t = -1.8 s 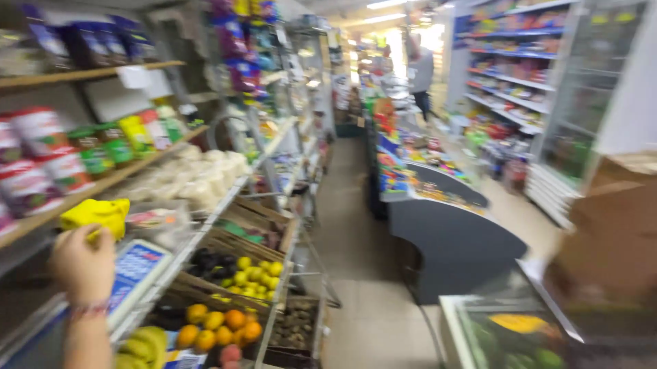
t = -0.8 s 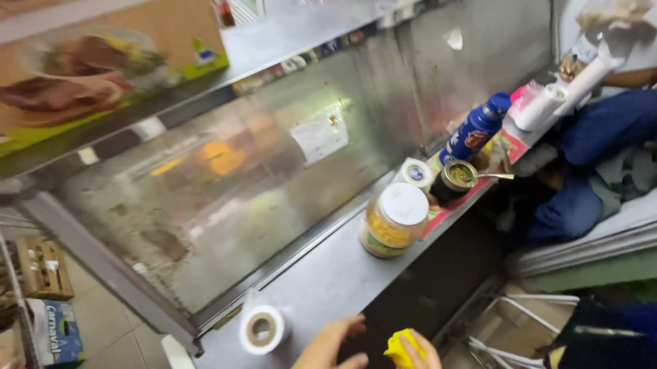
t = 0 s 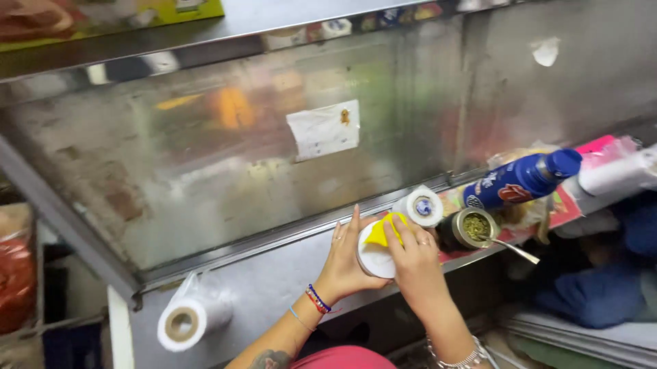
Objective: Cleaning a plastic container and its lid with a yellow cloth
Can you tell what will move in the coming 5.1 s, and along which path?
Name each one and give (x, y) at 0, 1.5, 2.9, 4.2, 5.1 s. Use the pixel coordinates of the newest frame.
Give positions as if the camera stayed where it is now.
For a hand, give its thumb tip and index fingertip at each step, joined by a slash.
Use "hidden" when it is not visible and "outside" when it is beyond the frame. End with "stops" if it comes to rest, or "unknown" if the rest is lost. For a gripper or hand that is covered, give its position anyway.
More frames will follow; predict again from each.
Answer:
yellow cleaning cloth: (385, 230) (420, 231) (377, 293) (350, 286) (449, 308)
clear plastic jar with white lid: (382, 249) (376, 247) (363, 254) (341, 265) (364, 250)
left hand: (391, 281)/(358, 205) (378, 272)/(395, 207) (376, 307)/(365, 216) (328, 308)/(312, 251) (384, 281)/(367, 220)
right hand: (397, 245)/(386, 226) (420, 239)/(423, 231) (398, 307)/(383, 283) (359, 302)/(343, 285) (461, 305)/(456, 287)

